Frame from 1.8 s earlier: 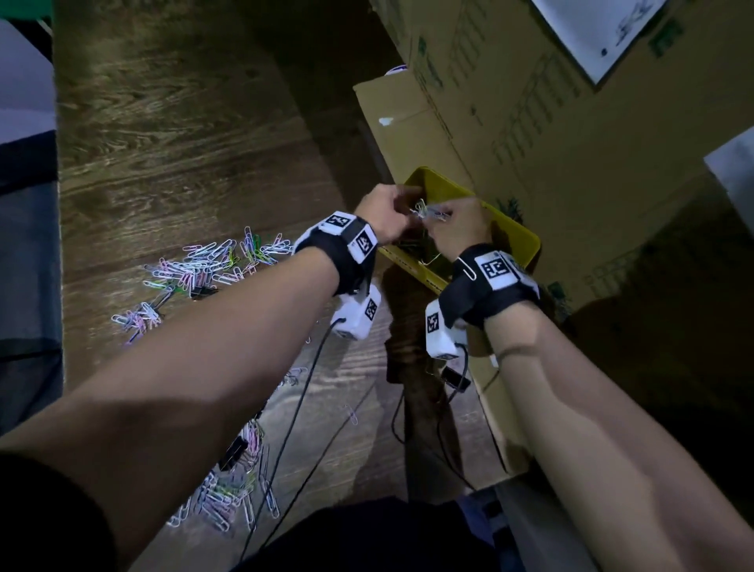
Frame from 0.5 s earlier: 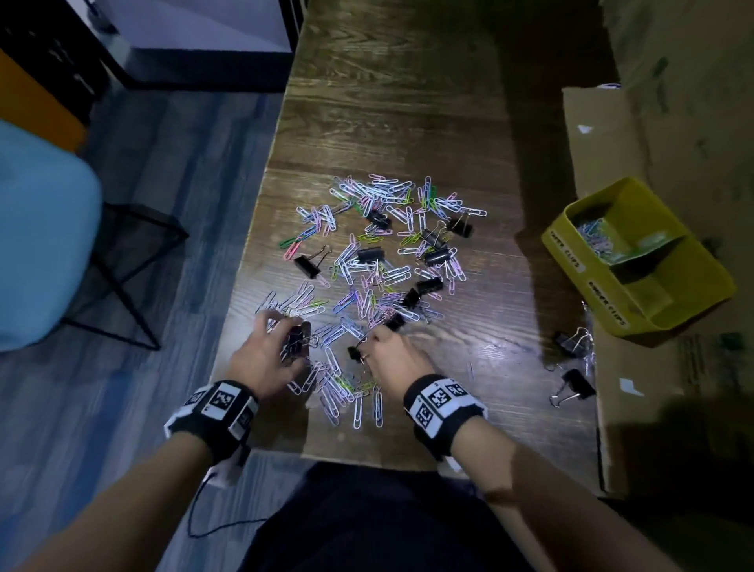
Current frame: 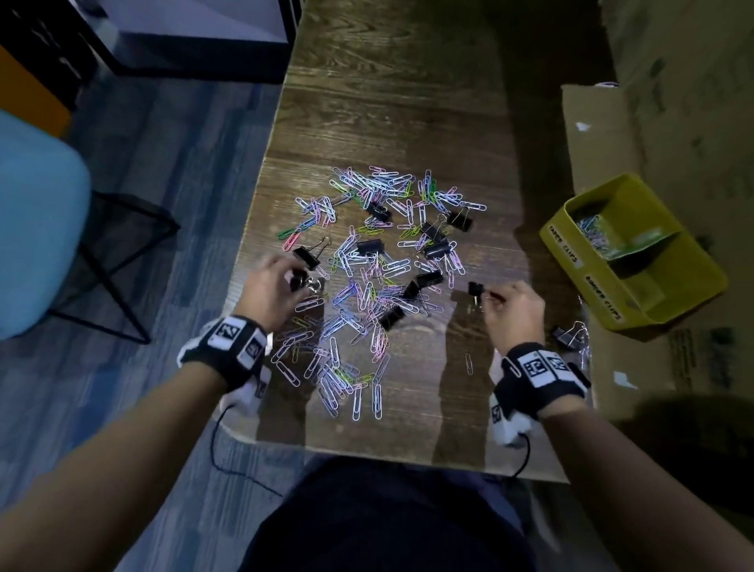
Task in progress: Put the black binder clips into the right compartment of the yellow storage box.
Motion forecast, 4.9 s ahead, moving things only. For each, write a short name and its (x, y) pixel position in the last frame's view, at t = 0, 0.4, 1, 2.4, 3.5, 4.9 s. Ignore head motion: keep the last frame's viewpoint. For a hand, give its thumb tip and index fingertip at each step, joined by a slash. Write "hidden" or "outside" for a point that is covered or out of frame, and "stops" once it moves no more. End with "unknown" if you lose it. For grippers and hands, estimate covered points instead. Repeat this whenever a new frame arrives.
black binder clip: (299, 281) (310, 268) stops
bunch of colored paper clips: hidden hidden hidden (420, 356) (448, 325) (613, 194)
bunch of colored paper clips: hidden hidden hidden (380, 350) (375, 322) hidden
left hand: (308, 293)/(305, 270) (318, 287)/(301, 248) (365, 355)/(352, 329) (373, 369)/(384, 352) (373, 325)/(382, 319) (584, 188)/(596, 189)
right hand: (487, 295)/(489, 286) (490, 311)/(503, 279) (387, 378)/(407, 342) (403, 376)/(432, 330) (449, 341)/(450, 322) (609, 201)/(613, 193)

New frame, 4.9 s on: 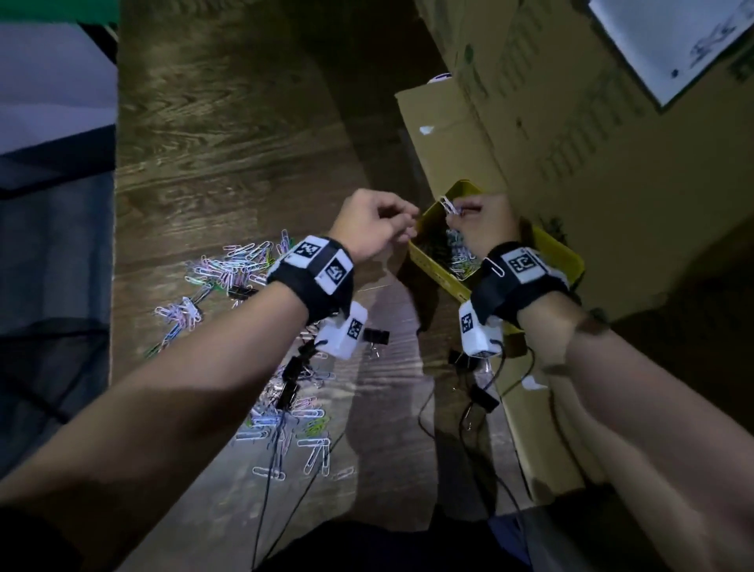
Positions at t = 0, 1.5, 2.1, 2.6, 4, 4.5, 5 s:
bunch of colored paper clips: hidden (291, 445) (293, 430) (302, 412) (438, 231) hidden hidden
bunch of colored paper clips: hidden hidden (272, 439) (246, 423) hidden hidden hidden
left hand: (406, 221)/(416, 220) (287, 459)/(278, 411) (270, 445)/(277, 420) (241, 438)/(241, 422) (429, 272)/(429, 277) (298, 348)/(320, 340) (298, 453)/(300, 425)
right hand: (447, 216)/(450, 204) (284, 494)/(295, 405) (312, 434)/(303, 421) (312, 420)/(308, 398) (449, 237)/(456, 223) (369, 310)/(363, 297) (309, 475)/(308, 469)

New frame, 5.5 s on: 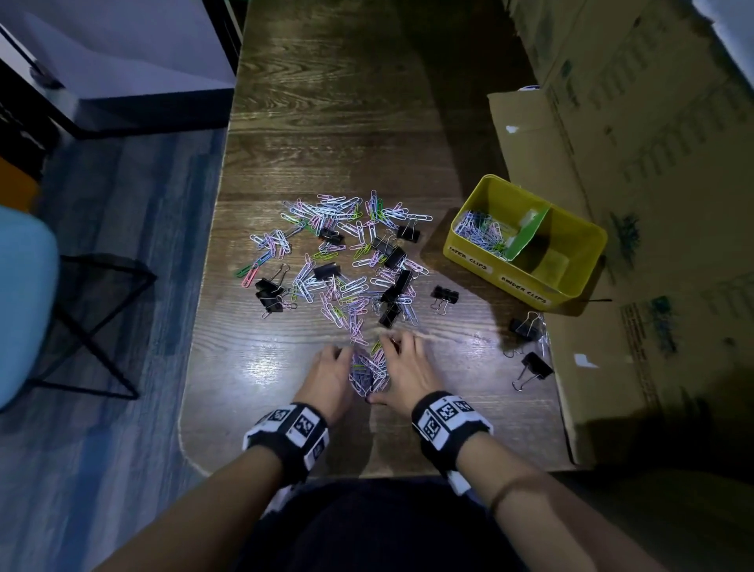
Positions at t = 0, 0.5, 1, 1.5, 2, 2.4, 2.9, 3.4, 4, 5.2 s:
bunch of colored paper clips: (372, 369) (376, 368) (375, 367) (390, 330) (502, 259) (559, 198) (484, 226) hidden hidden hidden
bunch of colored paper clips: hidden (358, 374) (360, 371) (340, 329) (455, 197) hidden hidden hidden hidden hidden
bunch of colored paper clips: hidden hidden hidden hidden hidden hidden hidden (372, 368) (369, 368) (375, 353)
left hand: (343, 384)/(355, 349) (359, 386)/(362, 363) (360, 363)/(359, 369) (337, 336)/(340, 328) (462, 204)/(461, 200) (495, 243)/(504, 234) (427, 249)/(438, 240) (358, 373)/(373, 346) (349, 376)/(368, 346) (358, 366)/(354, 357)
right hand: (368, 397)/(383, 331) (386, 378)/(378, 357) (398, 359)/(379, 344) (403, 336)/(400, 326) (504, 266)/(503, 260) (555, 204)/(555, 197) (498, 232)/(497, 225) (439, 278)/(441, 277) (367, 393)/(380, 340) (383, 364)/(371, 354)

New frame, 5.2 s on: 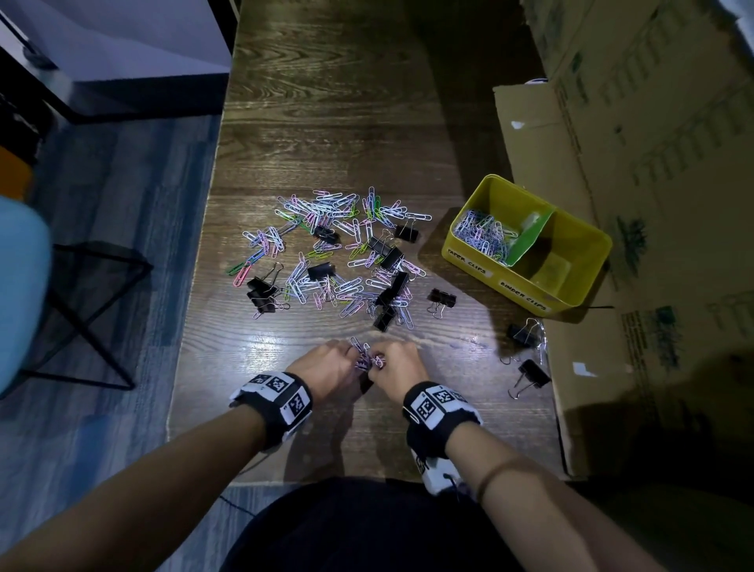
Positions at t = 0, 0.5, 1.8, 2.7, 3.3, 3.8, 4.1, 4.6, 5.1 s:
bunch of colored paper clips: (369, 357) (390, 343) (479, 221) hidden hidden hidden hidden hidden hidden
bunch of colored paper clips: hidden hidden (370, 350) (364, 361) (362, 362) (355, 362) (354, 360) (371, 359) (443, 351)
left hand: (351, 371)/(347, 361) (349, 365)/(349, 358) (457, 203)/(471, 199) (346, 374)/(359, 355) (345, 372)/(350, 356) (326, 382)/(327, 390) (317, 403)/(320, 396) (338, 357)/(334, 358) (334, 351)/(344, 344)
right hand: (376, 369)/(364, 358) (389, 357)/(385, 341) (493, 228)/(492, 211) (383, 373)/(380, 373) (363, 376)/(373, 366) (380, 374)/(373, 369) (377, 375)/(371, 373) (381, 369)/(382, 379) (440, 352)/(437, 354)

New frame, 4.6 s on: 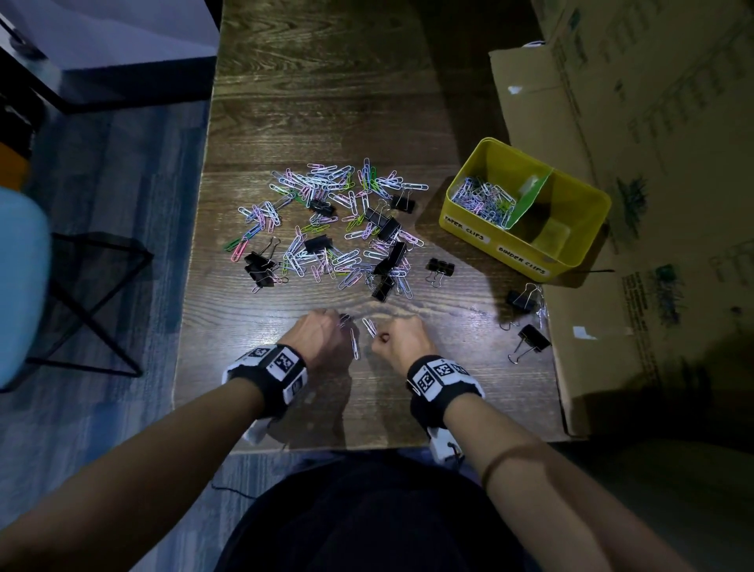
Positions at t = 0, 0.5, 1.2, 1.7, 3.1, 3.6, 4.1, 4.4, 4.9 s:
black binder clip: (318, 244) (318, 244) (318, 244) (318, 244) hidden hidden hidden (318, 240) (331, 275)
black binder clip: (384, 267) (384, 267) (384, 267) (384, 267) hidden hidden hidden hidden (400, 288)
bunch of colored paper clips: (370, 327) (441, 314) (422, 312) (471, 334) (525, 159) hidden hidden hidden hidden
bunch of colored paper clips: (345, 320) (335, 316) (346, 330) (362, 328) (499, 169) hidden hidden hidden hidden
left hand: (338, 327)/(333, 329) (334, 320)/(343, 313) (368, 338)/(342, 348) (357, 323)/(361, 329) (493, 169)/(504, 173) (414, 179)/(423, 177) (342, 264)/(351, 244) (315, 243)/(319, 225) (333, 284)/(333, 271)
right hand: (381, 338)/(382, 348) (439, 318)/(436, 319) (430, 307)/(448, 322) (462, 325)/(456, 337) (503, 166)/(491, 179) (468, 174)/(461, 156) (385, 302)/(374, 249) (387, 290)/(373, 270) (386, 290)/(390, 284)

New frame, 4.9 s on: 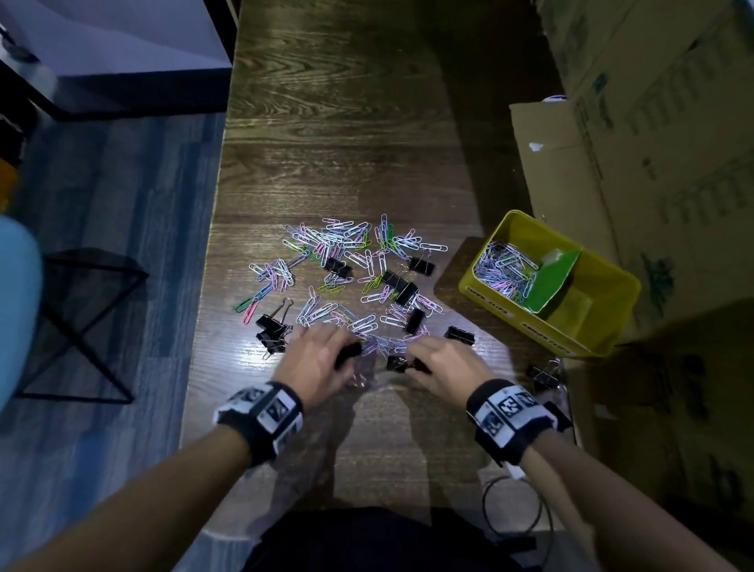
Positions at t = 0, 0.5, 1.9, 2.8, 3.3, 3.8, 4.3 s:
black binder clip: (272, 342) (272, 342) (428, 408) (445, 445) stops
black binder clip: (270, 326) (270, 326) (411, 400) (414, 434) stops
black binder clip: (349, 351) (426, 406) stops
black binder clip: (398, 363) (476, 336) hidden hidden hidden hidden hidden
black binder clip: (421, 366) (495, 346) hidden hidden hidden hidden hidden
black binder clip: (415, 321) (415, 321) (456, 332) (462, 348) stops
left hand: (352, 362)/(351, 345) (401, 378)/(400, 356) (417, 442)/(410, 438) (378, 362)/(393, 341) (288, 288)/(276, 257) (300, 325)/(275, 294) (317, 339)/(313, 283)
right hand: (407, 369)/(410, 361) (483, 350)/(498, 333) (468, 331)/(464, 324) (455, 355)/(454, 332) (356, 359)/(355, 357) (331, 367)/(348, 298) (329, 354)/(359, 310)

